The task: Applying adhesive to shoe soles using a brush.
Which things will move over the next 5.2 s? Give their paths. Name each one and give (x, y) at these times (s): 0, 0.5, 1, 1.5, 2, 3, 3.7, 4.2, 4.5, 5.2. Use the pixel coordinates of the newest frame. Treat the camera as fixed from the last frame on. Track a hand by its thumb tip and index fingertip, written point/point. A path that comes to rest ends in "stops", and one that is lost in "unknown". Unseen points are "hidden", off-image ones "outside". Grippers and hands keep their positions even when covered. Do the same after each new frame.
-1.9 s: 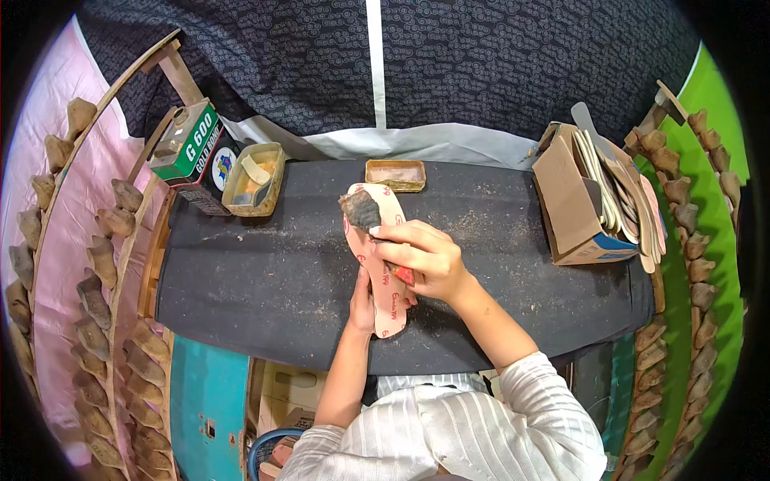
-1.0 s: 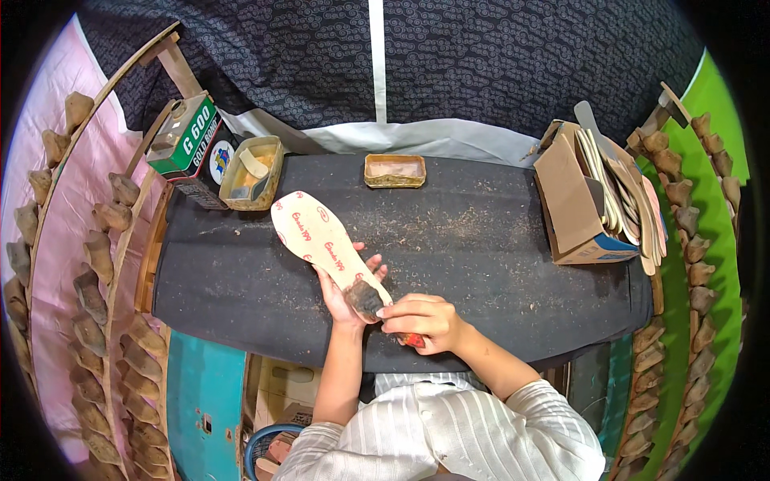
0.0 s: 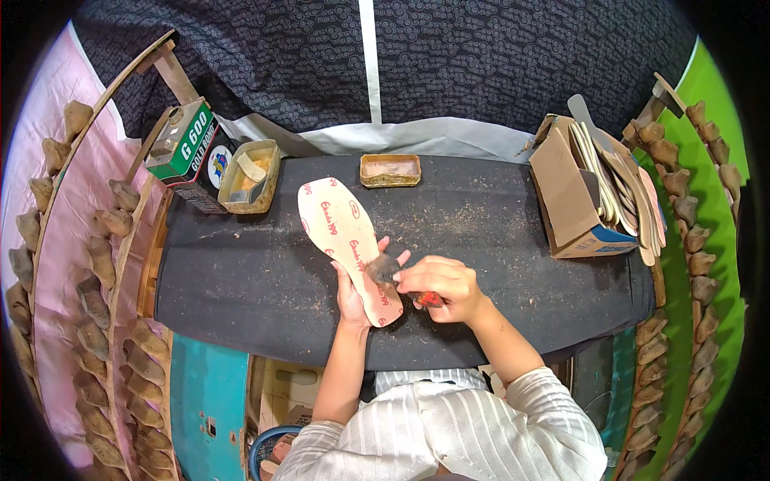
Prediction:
pink insole with red print: (351, 247) (328, 249) (336, 247) (375, 247) (380, 248) (383, 251) (363, 248) (333, 246) (327, 246) (363, 247)
red-handled glue brush: (405, 283) (399, 310) (406, 309) (398, 277) (399, 263) (399, 234) (382, 283) (386, 314) (393, 316) (408, 274)
left hand: (328, 261)/(367, 232) (311, 266)/(345, 234) (317, 263)/(357, 235) (346, 258)/(388, 245) (354, 259)/(399, 259) (362, 261)/(395, 249) (334, 261)/(373, 246) (319, 259)/(354, 236) (311, 262)/(345, 234) (339, 258)/(379, 235)
right hand: (418, 297)/(404, 290) (408, 327)/(399, 317) (419, 319)/(407, 313) (408, 296)/(396, 282) (417, 274)/(398, 264) (415, 250)/(399, 236) (405, 293)/(381, 284) (399, 326)/(388, 319) (415, 324)/(394, 321) (424, 288)/(410, 279)

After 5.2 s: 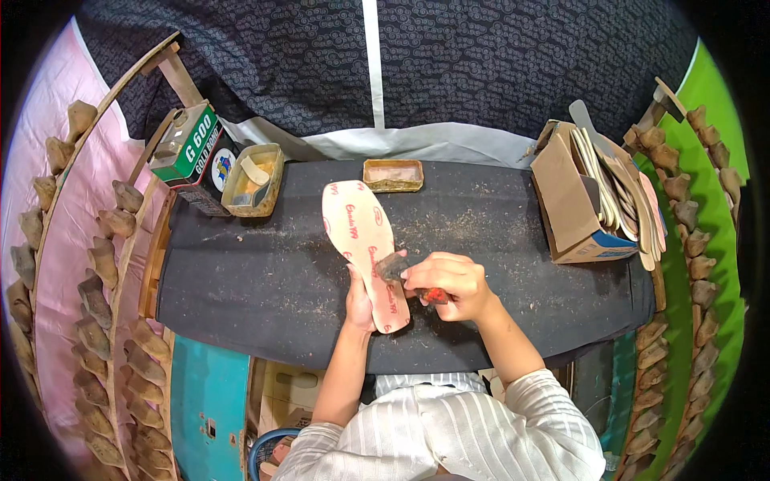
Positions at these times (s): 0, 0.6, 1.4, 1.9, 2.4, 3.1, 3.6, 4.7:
pink insole with red print: (366, 251) (384, 256) (336, 253) (348, 250) (365, 251) (384, 253) (351, 249) (342, 249)
red-handled glue brush: (410, 279) (391, 240) (409, 325) (414, 303) (426, 234) (394, 213) (393, 312) (414, 180)
left hand: (342, 262)/(381, 240) (364, 267)/(398, 251) (320, 265)/(350, 240) (329, 264)/(367, 238) (343, 264)/(381, 245) (363, 264)/(389, 249) (332, 264)/(376, 249) (323, 269)/(358, 239)
right hand: (426, 293)/(412, 284) (394, 266)/(392, 251) (435, 335)/(411, 335) (437, 311)/(417, 309) (455, 241)/(430, 232) (407, 224)/(394, 214) (401, 325)/(393, 318) (422, 184)/(414, 173)

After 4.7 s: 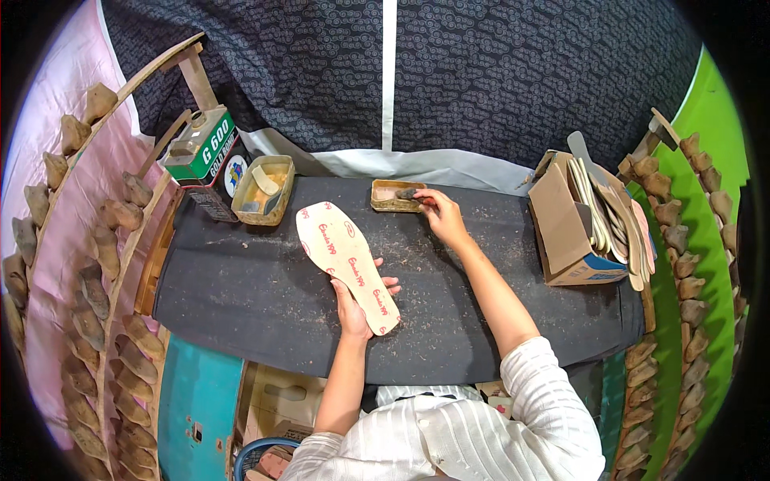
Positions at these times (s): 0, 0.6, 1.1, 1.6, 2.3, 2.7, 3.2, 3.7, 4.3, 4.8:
pink insole with red print: (348, 262) (360, 263) (375, 314) (346, 436) outside outside outside outside outside outside
left hand: (329, 279)/(363, 254) (339, 278)/(373, 255) (385, 350)/(360, 325) (392, 469)/(375, 459) outside outside outside outside outside outside
right hand: (426, 206)/(419, 194) (427, 252)/(427, 232) (399, 319)/(390, 297) (367, 457)/(351, 442) outside outside outside outside/(265, 476) outside outside

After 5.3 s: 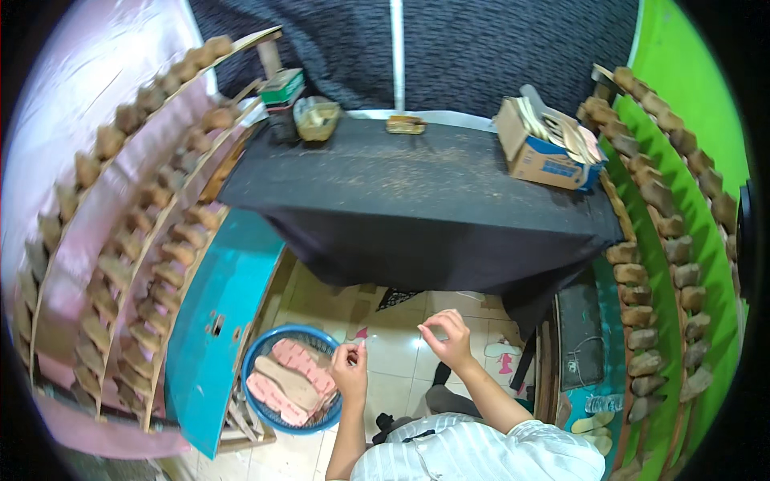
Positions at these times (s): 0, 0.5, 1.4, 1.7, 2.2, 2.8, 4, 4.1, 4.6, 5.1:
red-handled glue brush: (413, 123) (413, 123) (413, 123) (413, 123) (413, 123) (413, 123) (416, 111) (421, 107) (412, 119) (402, 126)
pink insole with red print: (590, 144) (590, 144) (586, 142) (581, 128) (464, 148) (371, 162) (379, 161) (383, 159) (396, 150) (398, 156)
left hand: (362, 344)/(357, 352) (497, 239)/(492, 244) (534, 176)/(533, 176) (519, 186)/(518, 188) (444, 156)/(450, 148) (350, 161)/(377, 155) (359, 161)/(387, 158) (362, 159)/(391, 156) (379, 148)/(402, 144) (375, 151)/(399, 151)
right hand: (421, 327)/(428, 326) (547, 242)/(554, 241) (581, 155)/(592, 149) (584, 154)/(594, 143) (489, 181)/(491, 156) (421, 163)/(418, 152) (422, 114)/(417, 107) (425, 114)/(421, 104) (415, 132)/(414, 123) (410, 137)/(408, 128)

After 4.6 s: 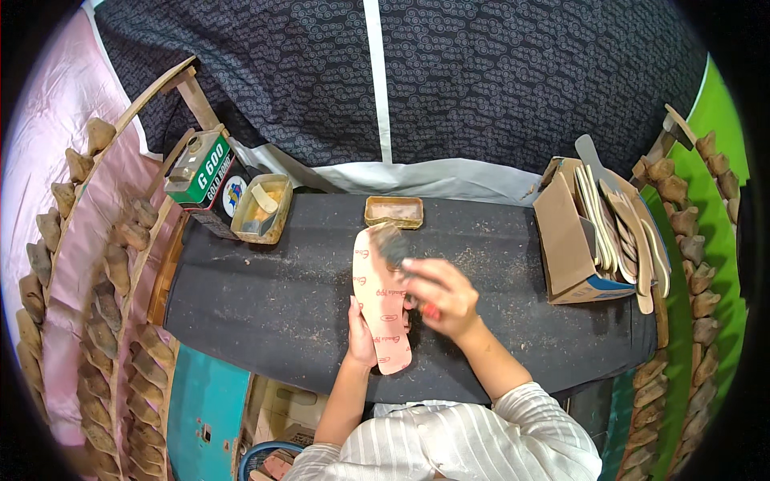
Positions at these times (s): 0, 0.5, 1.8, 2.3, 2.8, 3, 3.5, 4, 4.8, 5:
red-handled glue brush: (407, 272) (387, 298) (393, 300) (409, 274) (379, 332) (403, 279) (380, 330) (387, 321) (386, 337) (385, 333)
pink insole with red print: (381, 298) (384, 297) (382, 298) (372, 302) (369, 301) (371, 301) (365, 294) (358, 286) (353, 285) (350, 282)
left hand: (352, 296)/(392, 284) (347, 296)/(387, 282) (343, 300)/(385, 286) (338, 305)/(380, 291) (329, 305)/(369, 286) (333, 302)/(381, 291) (333, 300)/(376, 287) (330, 290)/(368, 274) (323, 289)/(370, 275) (320, 290)/(367, 274)
right hand: (411, 297)/(410, 286) (402, 316)/(398, 306) (404, 323)/(398, 312) (407, 303)/(409, 293) (398, 341)/(391, 339) (407, 310)/(403, 303) (395, 350)/(388, 340) (398, 339)/(390, 325) (400, 353)/(390, 343) (392, 351)/(387, 338)

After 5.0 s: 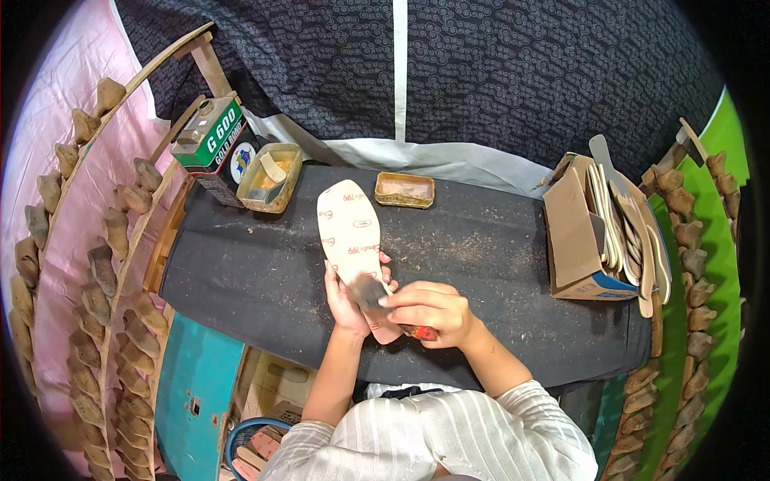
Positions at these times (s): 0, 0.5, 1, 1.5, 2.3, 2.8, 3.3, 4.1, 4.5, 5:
red-handled glue brush: (391, 309) (401, 329) (417, 335) (433, 244) (448, 233) (418, 287) (417, 303) (415, 332) (409, 296) (417, 300)
pink insole with red print: (355, 256) (328, 251) (343, 253) (388, 276) (391, 275) (361, 260) (344, 254) (321, 252) (376, 263) (384, 271)
left hand: (324, 262)/(373, 249) (295, 261)/(337, 235) (309, 264)/(353, 243) (348, 274)/(399, 270) (350, 272)/(404, 274) (323, 267)/(365, 250) (312, 266)/(353, 242) (285, 270)/(324, 238) (336, 269)/(386, 260) (343, 274)/(392, 265)
right hand: (396, 329)/(392, 315) (418, 347)/(404, 335) (433, 349)/(419, 336) (446, 257)/(441, 249) (456, 250)/(458, 237) (437, 299)/(428, 286) (431, 313)/(423, 305) (433, 338)/(418, 331) (422, 304)/(413, 298) (427, 311)/(422, 300)

